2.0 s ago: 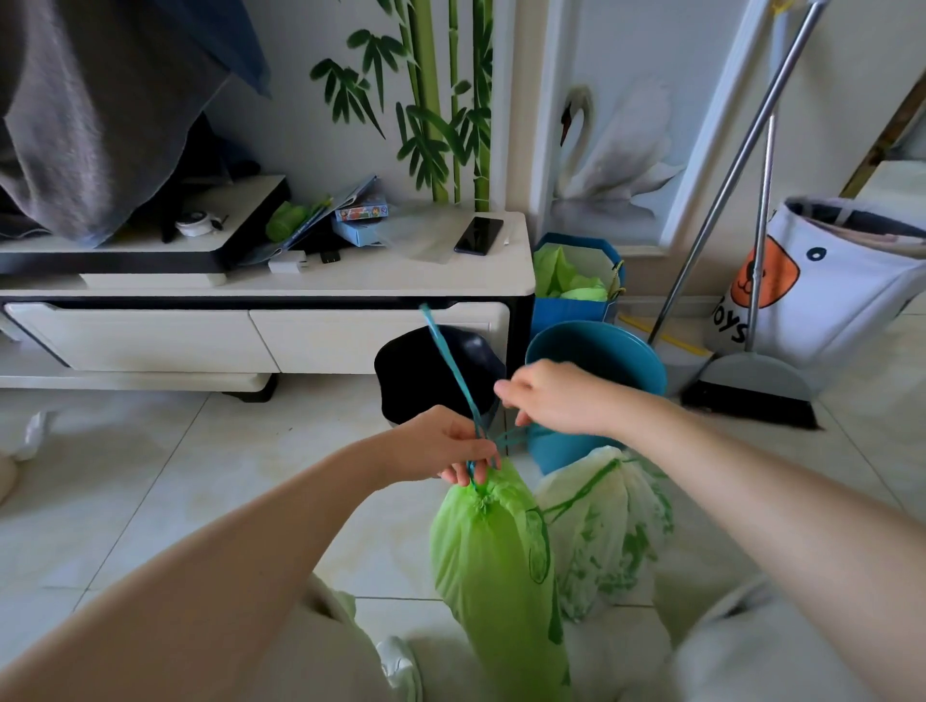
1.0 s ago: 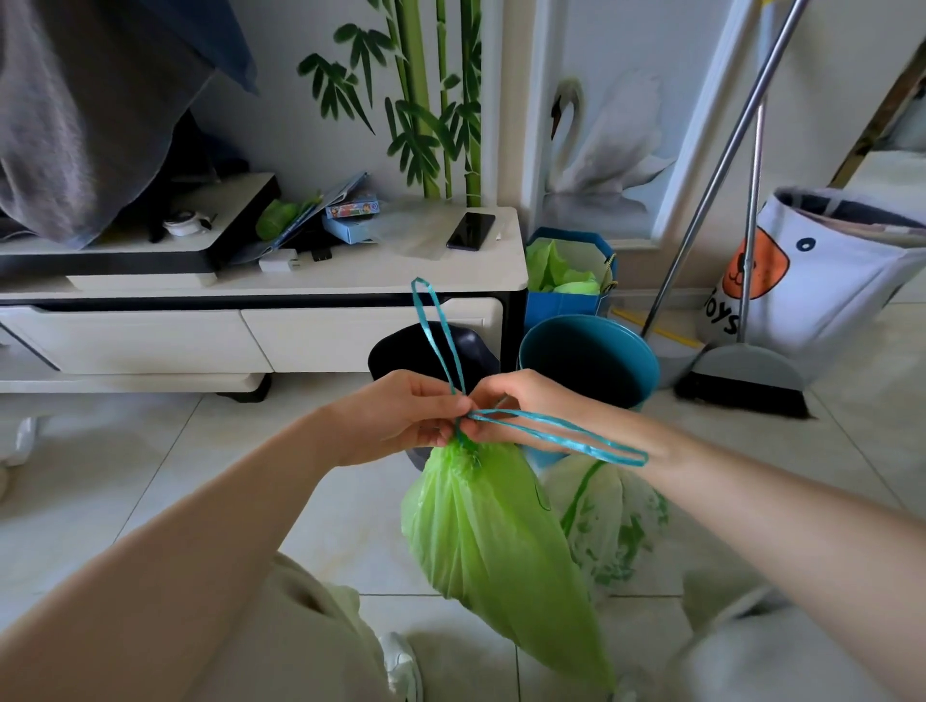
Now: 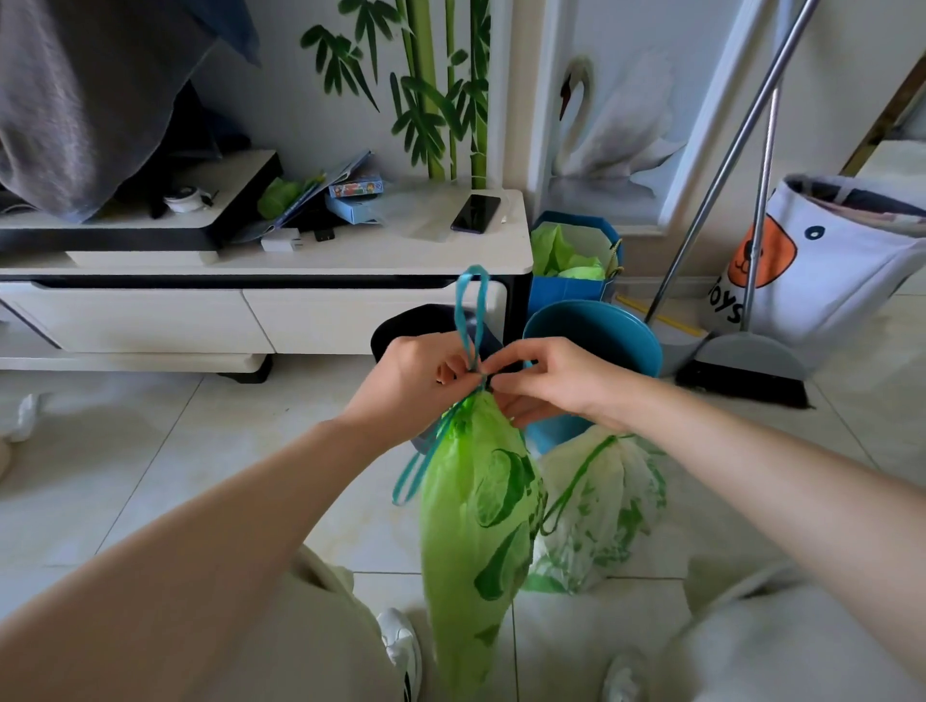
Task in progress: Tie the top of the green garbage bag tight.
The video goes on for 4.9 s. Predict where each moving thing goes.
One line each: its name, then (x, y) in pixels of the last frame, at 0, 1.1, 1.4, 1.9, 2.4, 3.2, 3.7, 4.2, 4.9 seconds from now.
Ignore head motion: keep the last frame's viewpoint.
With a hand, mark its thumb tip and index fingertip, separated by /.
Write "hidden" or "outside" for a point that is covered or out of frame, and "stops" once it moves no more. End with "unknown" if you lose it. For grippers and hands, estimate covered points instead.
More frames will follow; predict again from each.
green garbage bag: (477, 521) (478, 523) (470, 532) (462, 537) (440, 535) (441, 537) (446, 527) (461, 526) (500, 497)
left hand: (473, 379)/(471, 376) (481, 400)/(477, 395) (469, 398)/(465, 394) (455, 420)/(449, 417) (411, 403)/(406, 401) (342, 457)/(318, 475) (430, 327)/(416, 346) (522, 341)/(525, 366) (510, 312)/(527, 325)
right hand: (490, 381)/(479, 380) (500, 387)/(507, 377) (505, 379)/(496, 360) (556, 354)/(551, 362) (516, 320)/(520, 333) (561, 385)/(559, 393) (521, 341)/(506, 343) (524, 354)/(508, 351) (657, 429)/(645, 413)

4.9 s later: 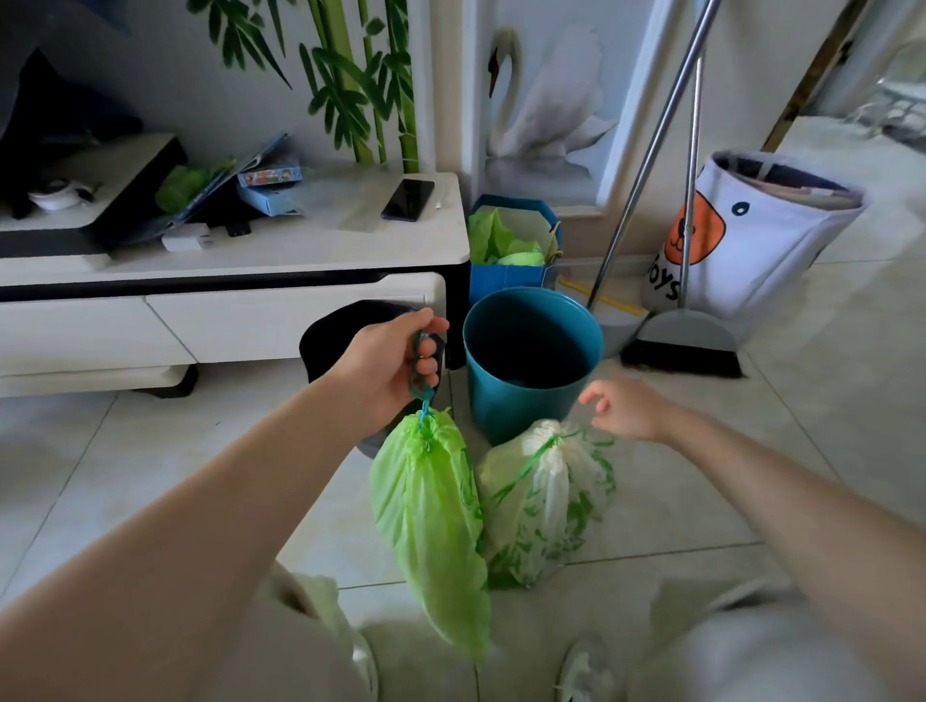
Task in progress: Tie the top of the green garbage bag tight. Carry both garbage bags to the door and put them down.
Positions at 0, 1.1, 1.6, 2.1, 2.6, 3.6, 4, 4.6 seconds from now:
green garbage bag: (430, 518) (415, 518) (409, 514) (429, 533) (576, 507) outside hidden hidden
white garbage bag with green print: (544, 501) (534, 515) (526, 507) (546, 509) (662, 487) outside hidden hidden
left hand: (430, 313)/(449, 327) (412, 320)/(430, 332) (409, 325)/(425, 335) (472, 347)/(476, 361) (702, 286)/(705, 310) outside unknown
right hand: (596, 421)/(585, 404) (510, 468)/(505, 468) (485, 468)/(499, 467) (559, 397)/(557, 414) (763, 290)/(776, 299) outside unknown

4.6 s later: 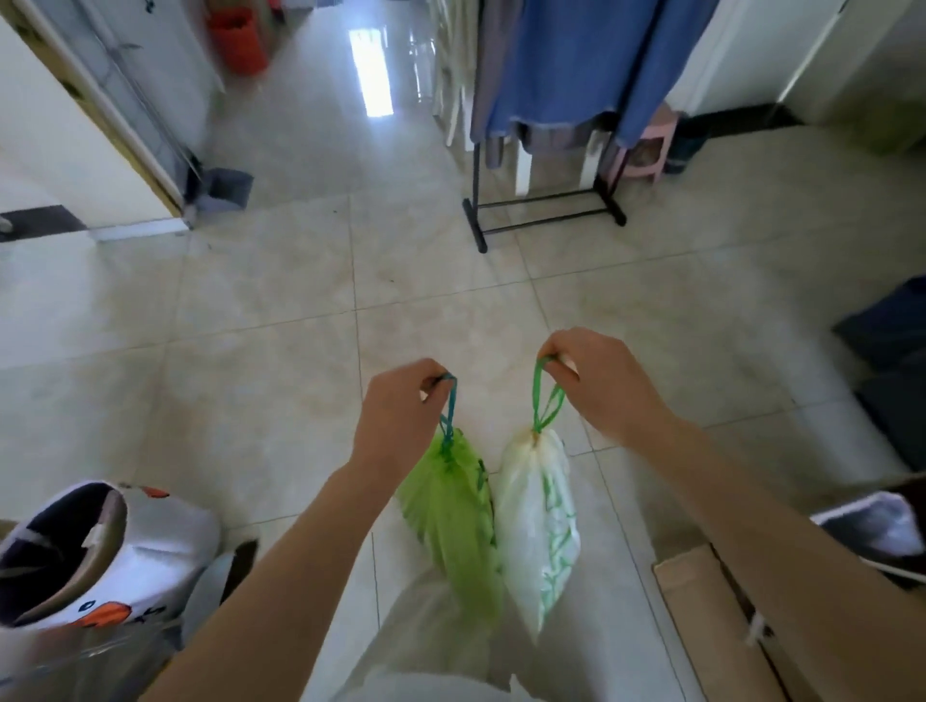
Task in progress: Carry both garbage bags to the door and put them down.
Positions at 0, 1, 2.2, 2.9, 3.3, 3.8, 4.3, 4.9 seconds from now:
green garbage bag: (453, 514) (726, 170) outside outside outside outside outside outside
white garbage bag with green print: (537, 521) (793, 178) outside outside outside outside outside outside
left hand: (446, 377)/(449, 383) (761, 103)/(755, 108) outside outside outside outside outside outside
right hand: (550, 354)/(543, 359) (858, 90)/(844, 98) outside outside outside outside outside outside

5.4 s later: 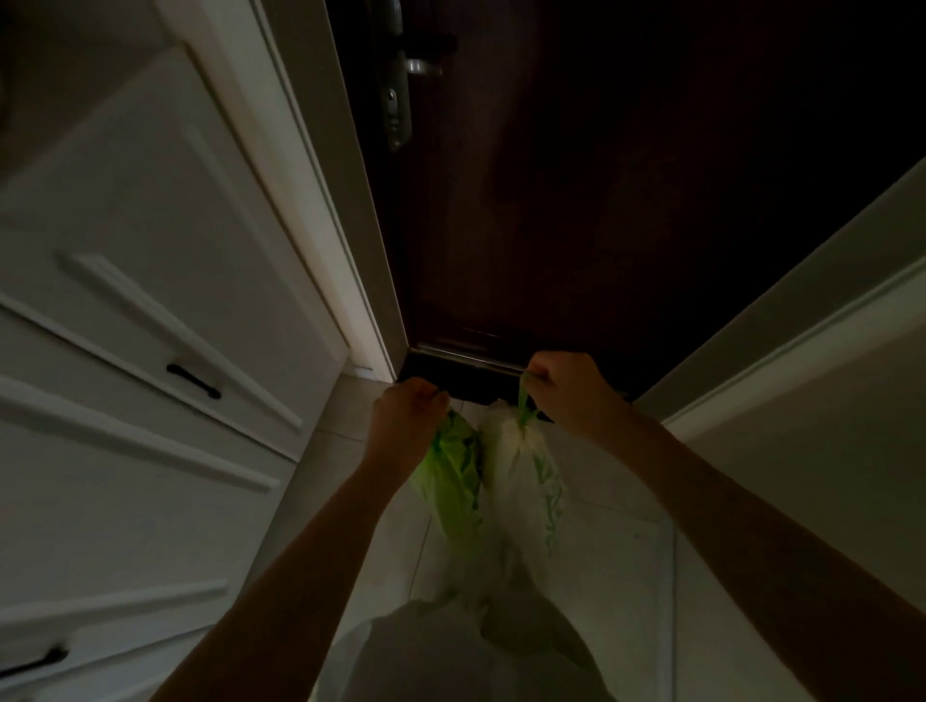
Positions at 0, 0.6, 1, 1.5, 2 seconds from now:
green garbage bag: (453, 475) (448, 360) (417, 367) (383, 370) (373, 357)
white garbage bag with green print: (524, 478) (506, 351) (486, 342) (457, 343) (414, 343)
left hand: (441, 396)/(444, 412) (404, 338)/(417, 343) (378, 363)/(388, 363) (372, 364)/(377, 365) (347, 326)/(354, 330)
right hand: (534, 379)/(541, 398) (514, 305)/(524, 321) (514, 307)/(516, 318) (460, 318)/(458, 326) (403, 284)/(398, 287)

